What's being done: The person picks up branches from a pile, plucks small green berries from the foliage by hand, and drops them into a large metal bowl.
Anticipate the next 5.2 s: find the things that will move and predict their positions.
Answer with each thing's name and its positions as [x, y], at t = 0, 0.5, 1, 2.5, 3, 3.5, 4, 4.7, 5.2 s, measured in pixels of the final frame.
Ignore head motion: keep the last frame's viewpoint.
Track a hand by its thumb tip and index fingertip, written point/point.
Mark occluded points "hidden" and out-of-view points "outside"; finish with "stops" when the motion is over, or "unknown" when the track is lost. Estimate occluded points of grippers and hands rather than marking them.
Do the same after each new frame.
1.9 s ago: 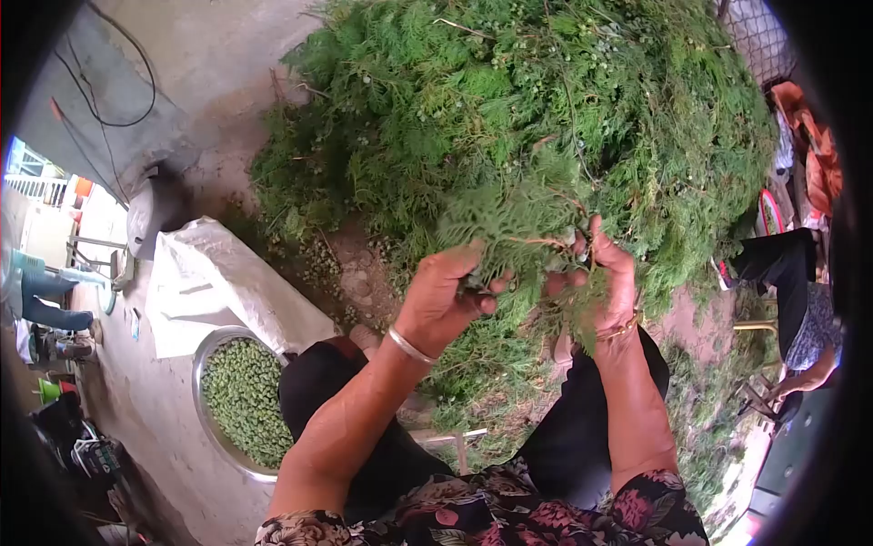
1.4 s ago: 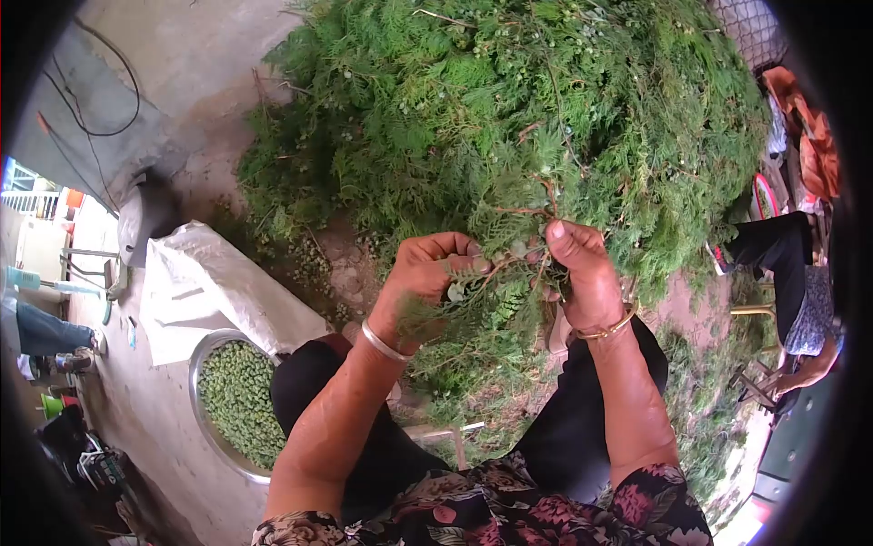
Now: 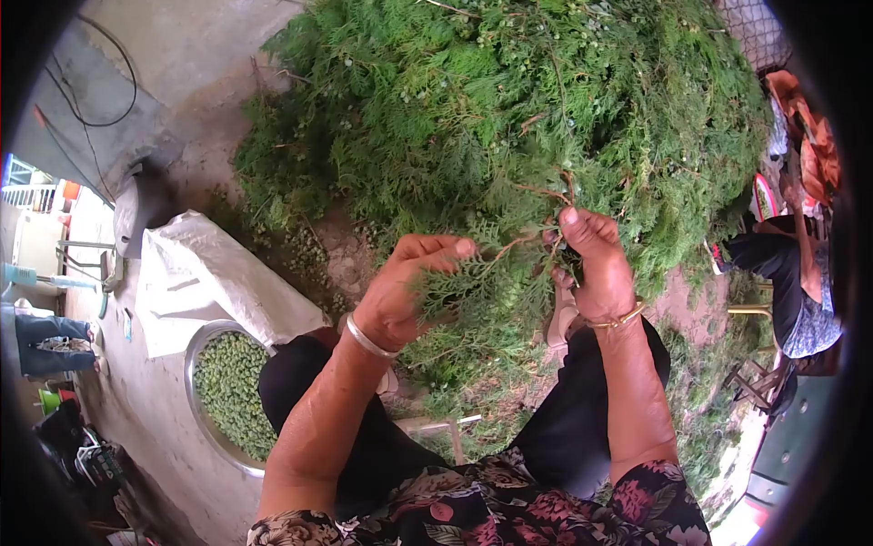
cypress branch with green berries: [525, 242] [517, 244] [525, 235] [513, 228] [510, 231] [514, 226] [557, 226] [524, 388] [431, 462]
handful of green berries: hidden [443, 275] hidden hidden [479, 300] [471, 283] [269, 276] [221, 424] hidden
left hand: [465, 244]/[479, 263] [460, 235]/[456, 234] [468, 240]/[476, 239] [517, 267]/[513, 238] [513, 275]/[515, 268] [490, 238]/[487, 242] [260, 243]/[271, 225] [244, 428]/[229, 411] [416, 471]/[412, 475]
right hand: [571, 201]/[555, 224] [550, 219]/[537, 240] [568, 204]/[554, 226] [560, 208]/[536, 226] [549, 207]/[534, 238] [492, 273]/[497, 254] [549, 239]/[543, 231] [525, 428]/[532, 433] [450, 509]/[466, 491]

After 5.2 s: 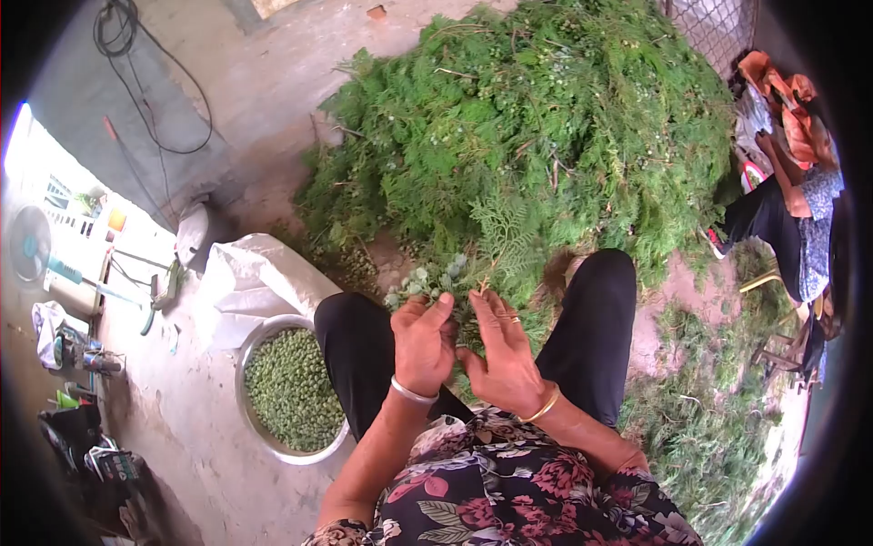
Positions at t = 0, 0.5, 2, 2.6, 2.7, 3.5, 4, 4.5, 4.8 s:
cypress branch with green berries: [457, 280] [417, 300] [431, 341] [441, 349] [445, 350] [457, 358] [451, 363] stops
handful of green berries: hidden hidden [482, 323] [484, 341] [484, 344] [472, 351] [464, 355] [473, 350] [477, 356]
left hand: [448, 295]/[446, 306] [415, 324]/[419, 317] [425, 355]/[428, 340] [443, 360]/[446, 346] [447, 365]/[451, 350] [453, 364]/[457, 365] [447, 360]/[454, 359] [449, 359]/[455, 362] [458, 360]/[458, 368]
right hand: [475, 346]/[480, 294] [492, 308]/[496, 282] [503, 305]/[469, 302] [453, 353]/[472, 331] [451, 359]/[471, 338] [504, 324]/[497, 332] [473, 354]/[458, 346] [469, 355]/[466, 346] [469, 361]/[471, 349]

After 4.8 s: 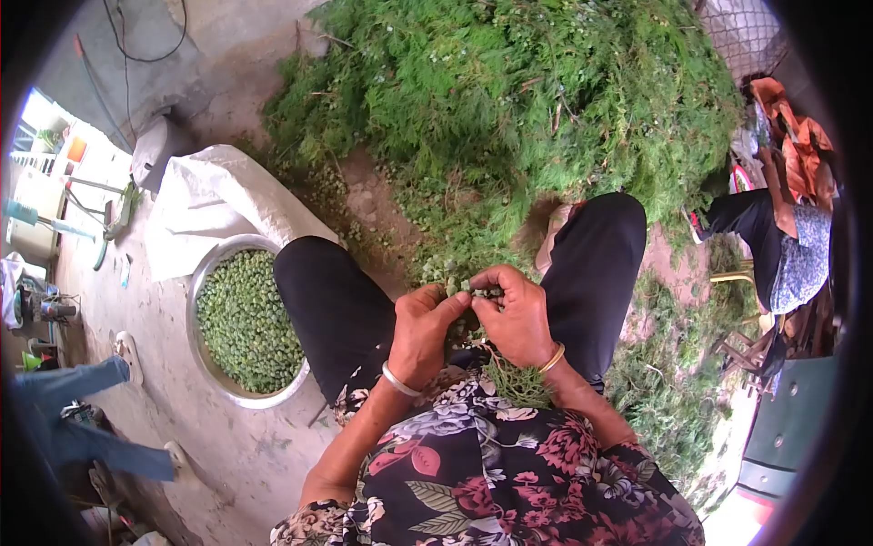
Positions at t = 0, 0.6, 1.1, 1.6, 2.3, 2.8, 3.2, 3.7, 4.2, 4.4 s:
handful of green berries: [487, 292] [493, 290] hidden hidden [503, 285] [498, 293] [503, 282] [529, 276] hidden hidden
left hand: [466, 295]/[463, 305] [469, 305]/[467, 308] [469, 306]/[467, 310] [476, 318]/[465, 323] [476, 320]/[466, 323] [475, 321]/[465, 323] [473, 319]/[459, 325] [464, 306]/[464, 307] stops
right hand: [476, 297]/[481, 283] [471, 296]/[482, 285] [499, 267]/[495, 268] [490, 255]/[490, 255] [487, 286]/[477, 270] [478, 296]/[474, 282] [477, 284]/[485, 276] [536, 250]/[529, 259] [488, 281]/[488, 285] [483, 286]/[483, 289]

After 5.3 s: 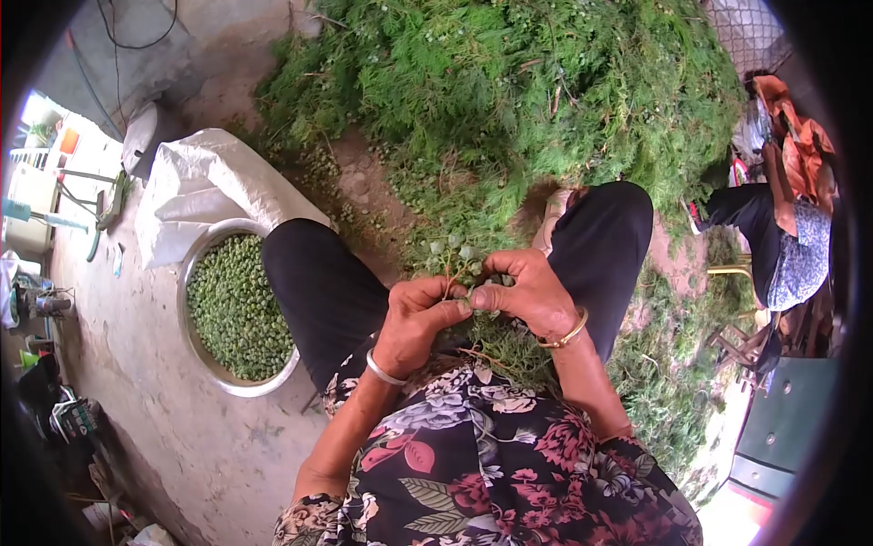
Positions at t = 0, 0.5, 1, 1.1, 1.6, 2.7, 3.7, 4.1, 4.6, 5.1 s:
cypress branch with green berries: [464, 289] [462, 292] [455, 288] [439, 280] [448, 278] [402, 269] [410, 276] [428, 275] [437, 270] [440, 271]
handful of green berries: [499, 280] [507, 272] [514, 265] [522, 268] hidden [374, 207] hidden hidden hidden hidden
left hand: [466, 305]/[467, 303] [471, 311]/[468, 313] [464, 306]/[460, 308] [456, 295]/[452, 299] [451, 289]/[454, 294] [418, 268]/[423, 273] [390, 254]/[398, 241] [402, 257]/[412, 250] [398, 251]/[426, 250] [408, 254]/[430, 250]
right hand: [470, 294]/[478, 284] [480, 293]/[480, 290] [513, 248]/[510, 249] [520, 245]/[514, 249] [462, 296]/[465, 289] [413, 128]/[344, 155] [427, 308]/[423, 297] [432, 310]/[430, 278] [439, 300]/[436, 288] [442, 301]/[443, 295]

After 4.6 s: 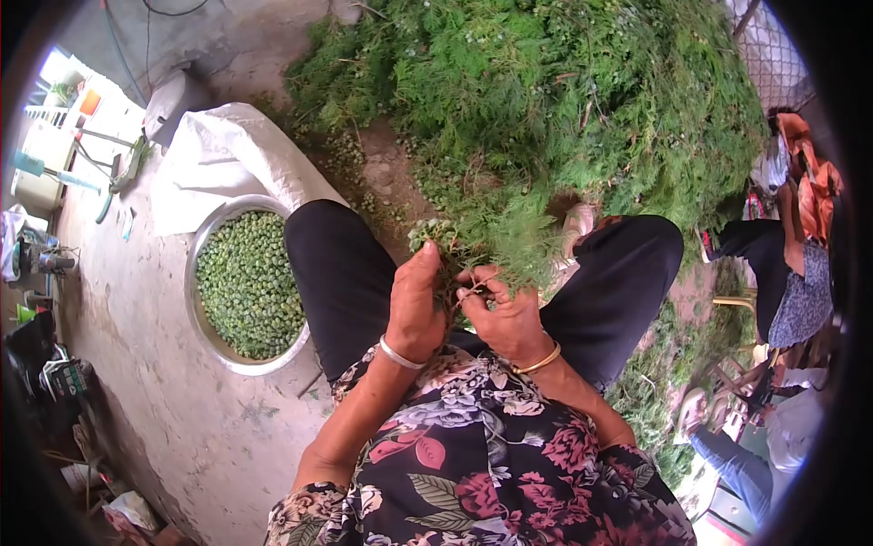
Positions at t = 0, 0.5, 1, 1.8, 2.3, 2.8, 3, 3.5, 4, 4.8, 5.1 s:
cypress branch with green berries: [467, 266] [469, 268] [471, 269] [485, 267] [456, 256] [469, 269] [472, 268] [469, 270] [468, 269] [481, 278] [480, 278]
left hand: [431, 243]/[458, 245] [441, 246]/[461, 245] [437, 243]/[458, 236] [472, 284]/[469, 252] [465, 266]/[463, 247] [473, 285]/[474, 263] [473, 287]/[475, 268] [470, 282]/[472, 270] [469, 285]/[471, 274] [472, 272]/[473, 267] [471, 274]/[472, 273]
right hand: [464, 295]/[463, 284] [466, 297]/[469, 291] [474, 289]/[479, 279] [508, 277]/[505, 266] [517, 331]/[513, 337] [488, 281]/[491, 275] [491, 286]/[492, 274] [489, 290]/[489, 272] [520, 266]/[520, 259] [485, 287]/[489, 276] [508, 272]/[504, 269]

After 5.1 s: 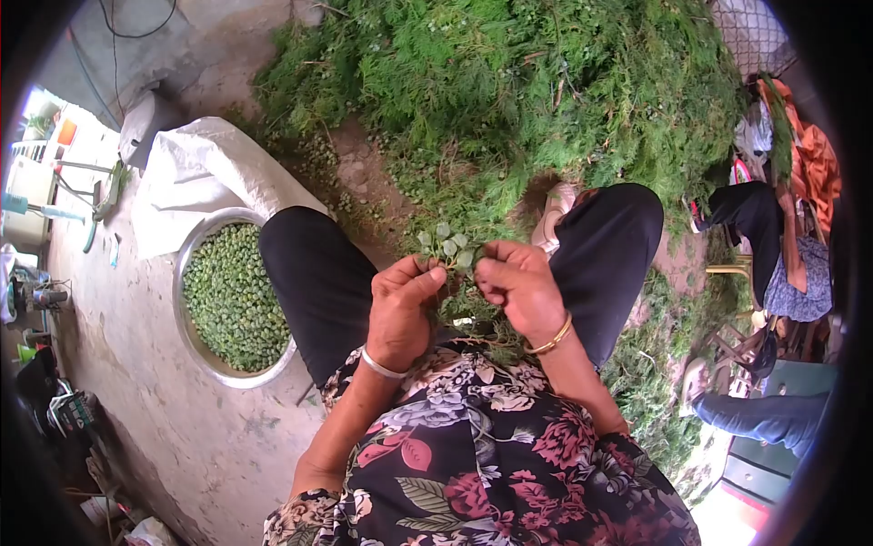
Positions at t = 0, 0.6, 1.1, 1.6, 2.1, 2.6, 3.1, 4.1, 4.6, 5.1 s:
cypress branch with green berries: [453, 273] [453, 277] [450, 274] [458, 279] [437, 267] [457, 279] [444, 277] [398, 288] [403, 266] [452, 274]
left hand: [442, 270]/[444, 268] [444, 274]/[446, 277] [441, 273]/[441, 277] [458, 285]/[460, 287] [430, 265]/[433, 265] [446, 279]/[450, 278] [443, 273]/[449, 276] [392, 250]/[400, 240] [409, 258]/[414, 259] [452, 277]/[449, 292]
right hand: [481, 264]/[477, 261] [463, 273]/[469, 268] [511, 247]/[492, 245] [471, 258]/[480, 263] [486, 273]/[478, 269] [475, 276]/[468, 267] [486, 265]/[482, 264] [158, 225]/[175, 210] [452, 242]/[455, 220] [458, 268]/[468, 233]

